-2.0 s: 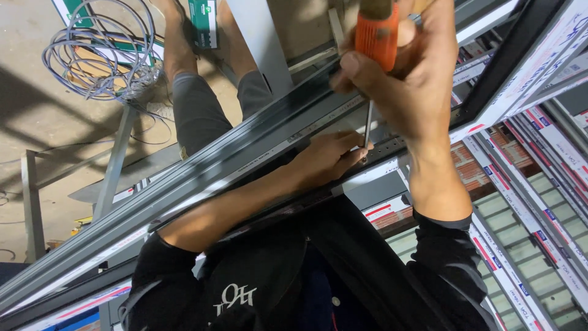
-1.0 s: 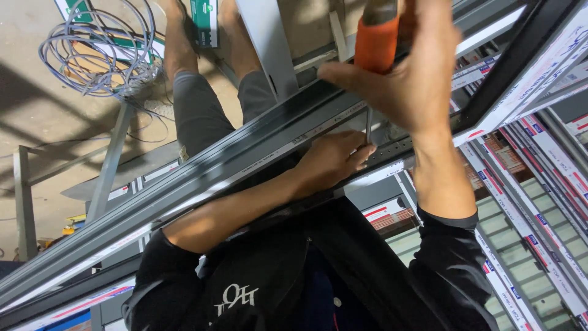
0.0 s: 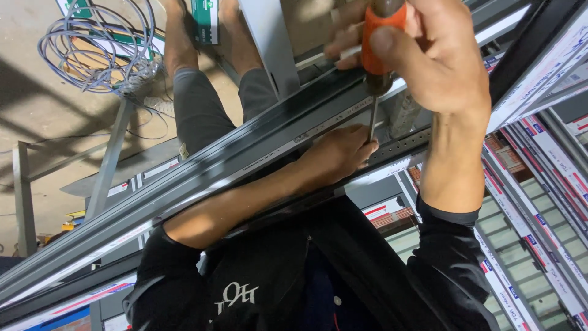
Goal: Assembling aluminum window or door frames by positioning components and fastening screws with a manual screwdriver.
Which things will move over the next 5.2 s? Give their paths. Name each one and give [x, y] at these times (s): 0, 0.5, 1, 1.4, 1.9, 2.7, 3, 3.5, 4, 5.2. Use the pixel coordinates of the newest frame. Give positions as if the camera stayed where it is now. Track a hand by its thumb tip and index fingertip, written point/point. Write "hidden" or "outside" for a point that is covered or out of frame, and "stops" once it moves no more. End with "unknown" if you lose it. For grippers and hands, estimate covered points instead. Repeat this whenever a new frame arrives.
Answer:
orange-handled screwdriver: [379, 70] [381, 58] [398, 48] [488, 55] [509, 77] [535, 79] [520, 79] [405, 59] [372, 49] [373, 43]
small metal screw: hidden hidden hidden hidden [351, 144] [362, 142] [369, 158] [362, 162] [362, 154] [361, 156]
left hand: [375, 144]/[373, 152] [327, 140]/[335, 150] [321, 149]/[327, 142] [336, 135]/[345, 146] [342, 144]/[354, 144] [352, 147]/[364, 140] [362, 164]/[369, 157] [359, 162]/[356, 166] [361, 154]/[359, 159] [370, 149]/[360, 146]
right hand: [369, 27]/[364, 12] [394, 13]/[384, 3] outside outside/[523, 20] outside/[573, 22] outside/[570, 57] outside/[533, 53] [393, 19]/[411, 0] [328, 26]/outside [334, 10]/[378, 23]

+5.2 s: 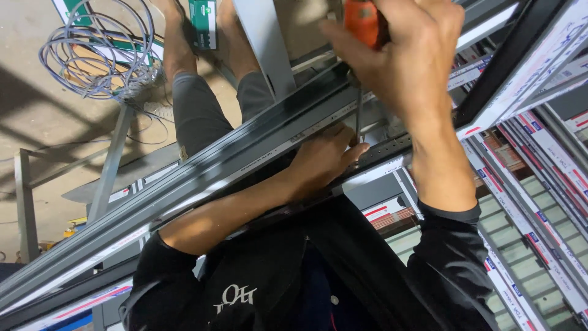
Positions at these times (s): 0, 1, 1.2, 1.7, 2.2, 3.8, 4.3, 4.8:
orange-handled screwdriver: [362, 51] [359, 65] [364, 43] [334, 50] [373, 59] [538, 194] [487, 168] [441, 145]
left hand: [364, 151]/[355, 148] [357, 151]/[356, 152] [361, 147]/[356, 152] [354, 149]/[353, 149] [365, 149]/[367, 145] [376, 148]/[383, 142] [367, 139]/[377, 120] [321, 242]/[295, 238]
right hand: [324, 21]/[365, 32] [364, 16]/[383, 29] outside/[360, 6] [318, 23]/outside [367, 12]/[354, 20] [566, 180]/[575, 169] unknown

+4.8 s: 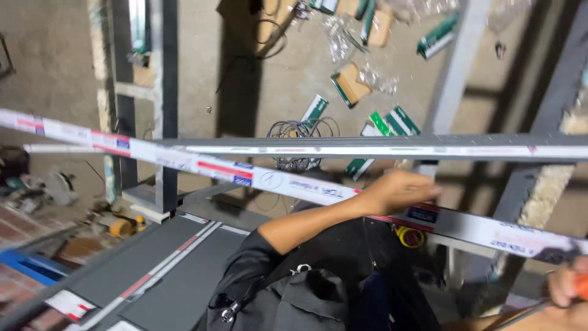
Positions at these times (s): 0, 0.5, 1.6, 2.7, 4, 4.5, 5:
orange-handled screwdriver: [562, 299] [301, 233] [234, 243] [83, 261] outside outside outside
left hand: [439, 191]/[411, 196] [248, 229]/[243, 221] [221, 263]/[222, 258] [113, 272]/[117, 268] outside outside outside
right hand: outside/[579, 272] [310, 190]/[304, 177] [218, 216]/[220, 215] [90, 247]/[99, 245] outside outside outside

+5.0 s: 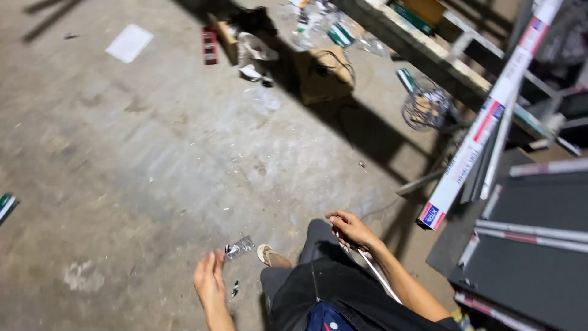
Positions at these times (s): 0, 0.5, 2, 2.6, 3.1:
orange-handled screwdriver: [361, 253] [359, 188] [434, 42] outside outside
left hand: [212, 254]/[212, 252] [252, 147]/[253, 146] outside [302, 53]/[304, 58] [287, 100]/[288, 105]
right hand: [332, 218]/[325, 218] [347, 157]/[343, 156] [440, 24]/[434, 33] outside outside

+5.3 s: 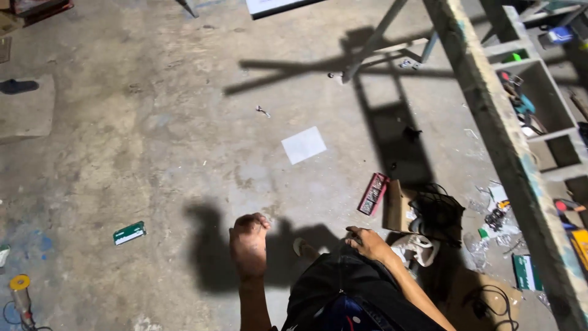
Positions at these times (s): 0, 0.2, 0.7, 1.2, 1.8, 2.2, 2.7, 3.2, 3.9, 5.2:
left hand: [232, 228]/[255, 221] [209, 202]/[226, 198] [162, 140]/[174, 135] [128, 92]/[137, 89] [167, 4]/[172, 7] [253, 16]/[253, 25] [247, 16]/[246, 22] [243, 8]/[246, 9] [246, 3]/[241, 3] [252, 21]/[251, 31]
right hand: [349, 242]/[348, 232] [334, 224]/[335, 217] [284, 93]/[286, 98] [261, 23]/[262, 25] [231, 66]/[232, 69] [251, 57]/[250, 60] [277, 64]/[277, 67] [273, 71]/[272, 75] [274, 75]/[274, 79] [280, 78]/[281, 82]

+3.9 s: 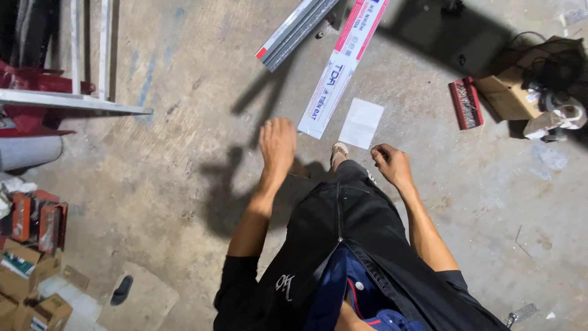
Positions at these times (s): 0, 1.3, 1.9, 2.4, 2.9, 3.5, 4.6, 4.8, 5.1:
left hand: [289, 123]/[284, 127] [318, 136]/[323, 144] [316, 146]/[320, 150] [261, 150]/[264, 152] [184, 151]/[195, 151] [154, 109]/[162, 110] outside outside outside
right hand: [372, 152]/[372, 153] [377, 147]/[376, 147] [376, 142]/[376, 142] [353, 144]/[354, 144] [333, 192]/[332, 199] [289, 147]/[294, 152] [237, 30]/[237, 37] outside/[233, 2] outside

